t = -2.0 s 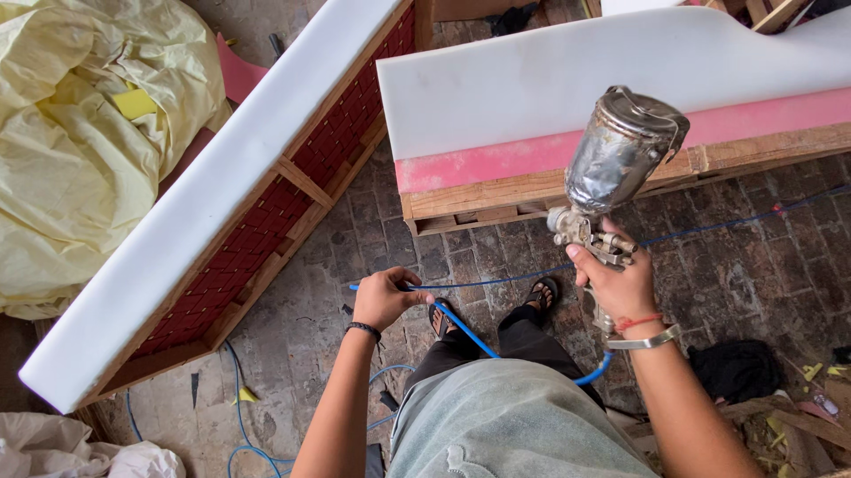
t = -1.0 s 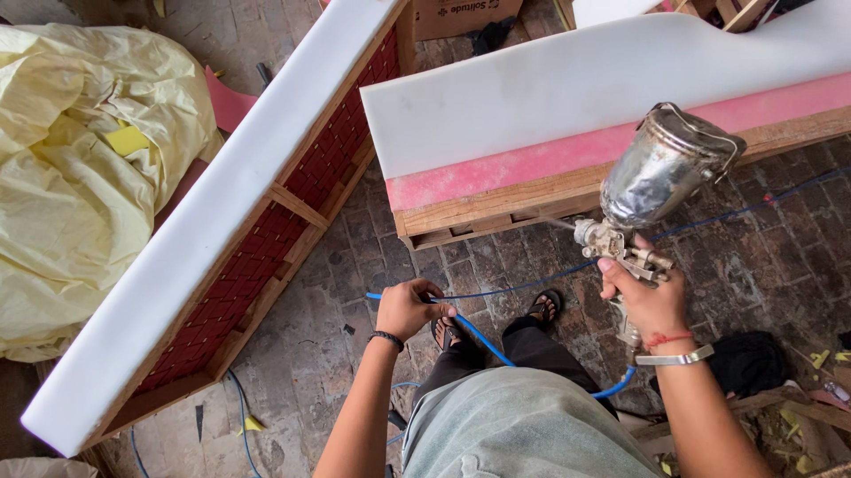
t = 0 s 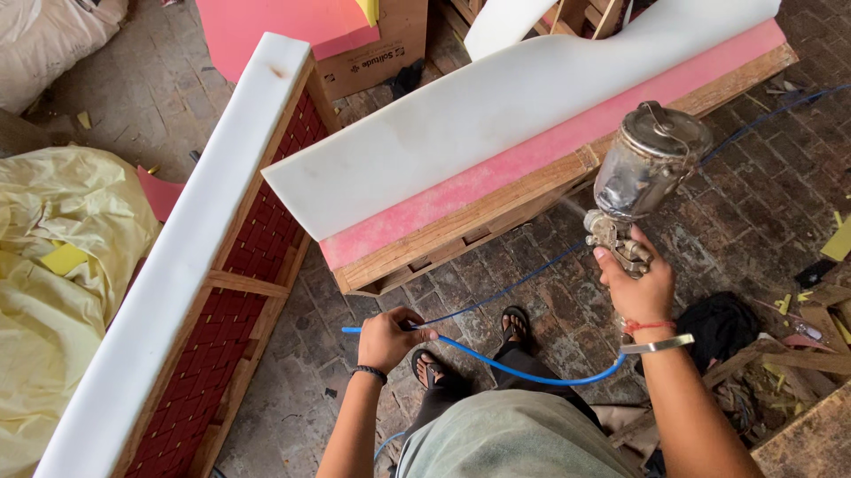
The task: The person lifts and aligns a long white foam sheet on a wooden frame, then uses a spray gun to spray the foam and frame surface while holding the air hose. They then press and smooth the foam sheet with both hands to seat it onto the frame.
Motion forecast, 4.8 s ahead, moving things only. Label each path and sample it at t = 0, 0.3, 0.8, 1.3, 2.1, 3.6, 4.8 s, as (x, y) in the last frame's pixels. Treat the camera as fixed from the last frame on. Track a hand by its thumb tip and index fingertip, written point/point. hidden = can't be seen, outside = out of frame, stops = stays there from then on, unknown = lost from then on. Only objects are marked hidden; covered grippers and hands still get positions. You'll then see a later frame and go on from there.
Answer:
metal spray gun with cup: (630, 202) (665, 188) (673, 180) (667, 188) (629, 211) (649, 193) (534, 211)
blue air hose: (433, 336) (467, 326) (511, 309) (508, 317) (466, 335) (473, 325) (431, 360)
left hand: (438, 335)/(416, 323) (472, 325)/(448, 314) (517, 306)/(490, 297) (514, 316)/(489, 307) (470, 334)/(447, 320) (479, 326)/(453, 314) (434, 358)/(409, 348)
right hand: (598, 251)/(611, 230) (634, 238)/(656, 215) (652, 228)/(653, 217) (646, 233)/(650, 217) (606, 260)/(608, 248) (624, 239)/(626, 225) (529, 261)/(527, 253)

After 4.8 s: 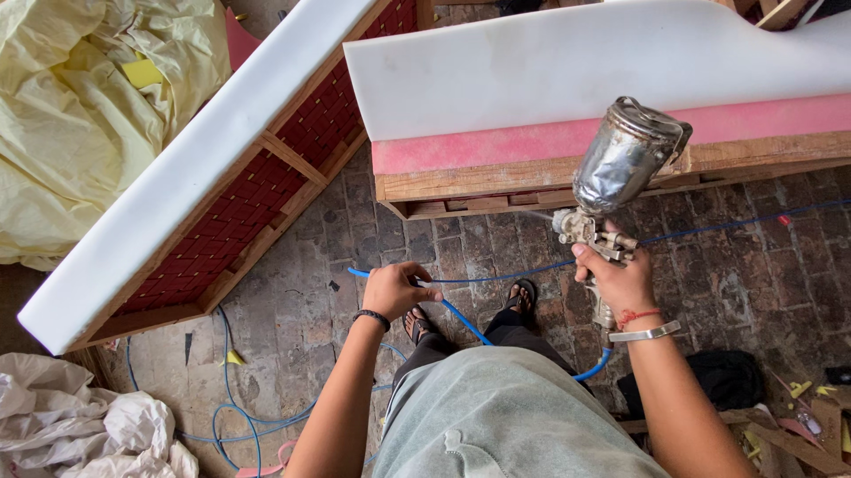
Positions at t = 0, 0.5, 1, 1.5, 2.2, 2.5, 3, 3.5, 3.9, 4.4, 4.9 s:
metal spray gun with cup: (606, 197) (616, 196) (605, 182) (513, 159) (528, 168) (547, 177) (537, 176) (547, 168) (576, 173) (624, 206) (665, 219)
blue air hose: (439, 299) (443, 299) (433, 296) (399, 303) (400, 301) (409, 298) (408, 300) (408, 298) (411, 298) (431, 296) (431, 295)
left hand: (443, 298)/(422, 280) (447, 299)/(427, 280) (437, 297)/(418, 278) (400, 302)/(381, 288) (401, 301)/(384, 284) (409, 299)/(392, 283) (410, 300)/(392, 283) (410, 298)/(393, 281) (413, 298)/(396, 281) (433, 296)/(418, 277) (433, 296)/(418, 277)
right hand: (576, 245)/(578, 236) (585, 244)/(589, 229) (574, 233)/(579, 222) (498, 215)/(497, 189) (511, 222)/(512, 200) (527, 230)/(530, 207) (518, 231)/(518, 210) (525, 226)/(524, 203) (543, 229)/(549, 208) (588, 256)/(593, 243) (611, 262)/(621, 243)

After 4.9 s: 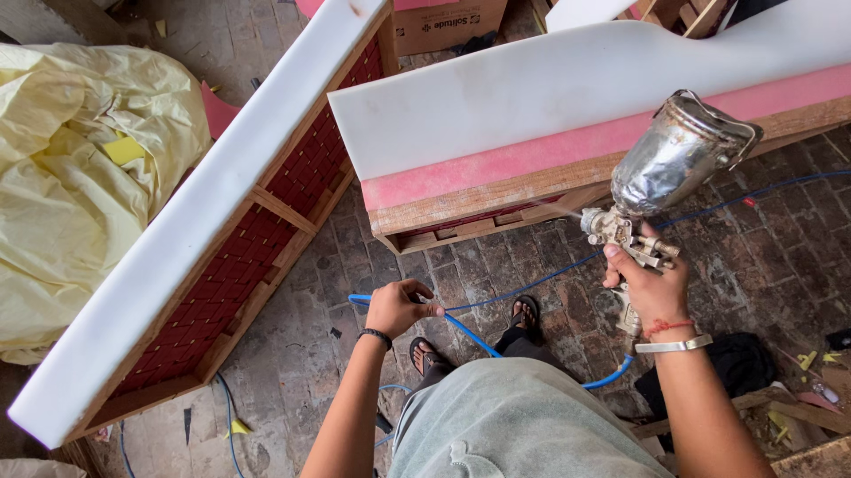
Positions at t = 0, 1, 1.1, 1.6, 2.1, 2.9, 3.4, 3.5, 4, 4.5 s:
metal spray gun with cup: (648, 200) (662, 145) (645, 139) (528, 150) (537, 183) (666, 172) (712, 177) (719, 176) (795, 162) (842, 169)
blue air hose: (441, 313) (490, 285) (479, 288) (416, 313) (399, 324) (442, 298) (490, 297) (495, 294) (529, 284) (568, 278)
left hand: (444, 314)/(426, 299) (494, 283)/(470, 273) (482, 286)/(460, 277) (419, 312)/(394, 303) (401, 324)/(383, 310) (446, 299)/(426, 284) (495, 294)/(473, 282) (500, 295)/(477, 282) (534, 282)/(512, 271) (573, 281)/(552, 265)
right hand: (608, 248)/(613, 229) (634, 197)/(634, 186) (617, 191)/(618, 181) (515, 204)/(516, 175) (509, 232)/(517, 210) (616, 217)/(621, 208) (668, 219)/(672, 212) (674, 218)/(682, 209) (736, 205)/(741, 198) (779, 213)/(785, 201)

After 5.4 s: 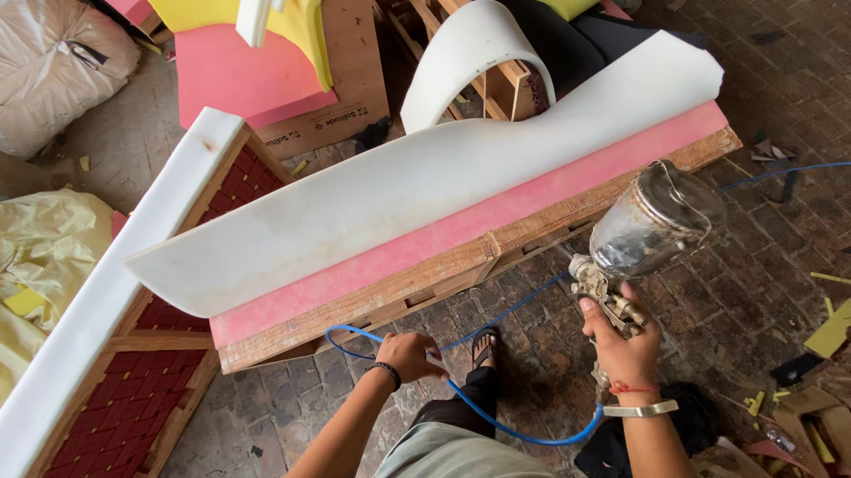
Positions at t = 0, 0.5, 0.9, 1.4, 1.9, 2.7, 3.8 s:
metal spray gun with cup: (626, 260) (639, 204) (640, 154) (667, 125) (674, 106) (740, 62) (820, 21)
blue air hose: (445, 378) (492, 346) (518, 320) (573, 312) (559, 308) (611, 267) (715, 229)
left hand: (445, 383)/(435, 362) (495, 345)/(481, 329) (523, 319)/(502, 309) (578, 308)/(550, 305) (564, 304)/(535, 302) (615, 262)/(587, 262) (720, 225)/(690, 228)
right hand: (585, 303)/(592, 292) (614, 247)/(615, 241) (626, 198)/(620, 187) (661, 168)/(660, 149) (663, 154)/(655, 135) (724, 110)/(720, 93) (805, 68)/(802, 57)

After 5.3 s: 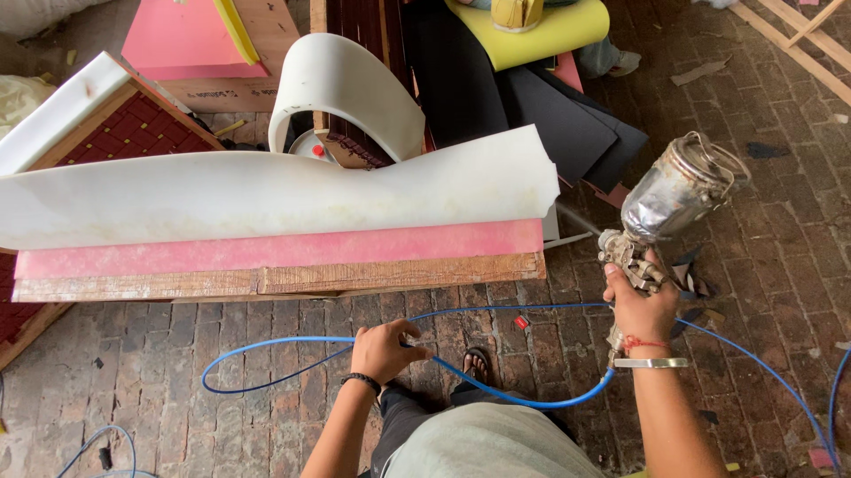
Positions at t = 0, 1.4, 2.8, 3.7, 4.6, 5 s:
metal spray gun with cup: (652, 227) (283, 170) outside (203, 308) (426, 360) (543, 298)
blue air hose: (428, 356) (221, 380) outside (94, 377) (247, 384) (338, 381)
left hand: (433, 357)/(415, 339) (214, 379)/(200, 374) outside (85, 380)/(97, 358) (244, 383)/(247, 363) (336, 381)/(329, 362)
right hand: (607, 267)/(616, 253) (276, 218)/(278, 204) outside (182, 332)/(200, 313) (387, 380)/(403, 374) (502, 328)/(525, 315)

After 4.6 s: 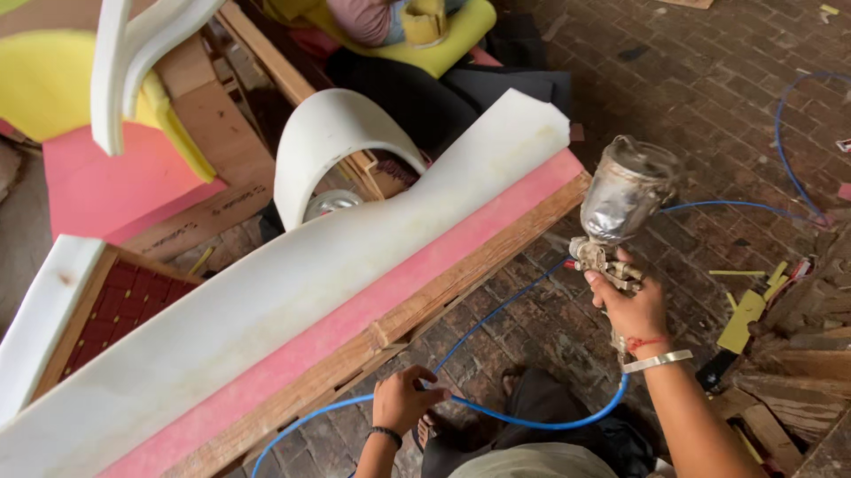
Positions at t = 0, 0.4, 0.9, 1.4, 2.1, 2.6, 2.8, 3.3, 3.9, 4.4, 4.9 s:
metal spray gun with cup: (613, 230) (645, 146) (661, 103) (560, 114) (418, 173) (527, 174) (605, 155) (648, 171) (656, 145) (453, 226) (262, 339)
blue air hose: (447, 397) (523, 336) (539, 310) (511, 333) (447, 404) (483, 374) (503, 351) (537, 341) (537, 342) (429, 428) outside
left hand: (447, 394)/(429, 383) (523, 333)/(501, 328) (543, 309)/(520, 309) (511, 330)/(488, 335) (446, 401)/(426, 415) (484, 371)/(462, 374) (504, 347)/(484, 346) (539, 338)/(517, 335) (539, 337)/(516, 337) (427, 427)/(403, 427) outside
right hand: (591, 272)/(598, 260) (633, 187)/(638, 169) (644, 147)/(645, 134) (563, 159)/(554, 150) (435, 222)/(420, 212) (533, 219)/(526, 209) (595, 201)/(597, 191) (640, 216)/(641, 208) (642, 191)/(642, 182) (462, 273)/(451, 264) (287, 389)/(268, 370)

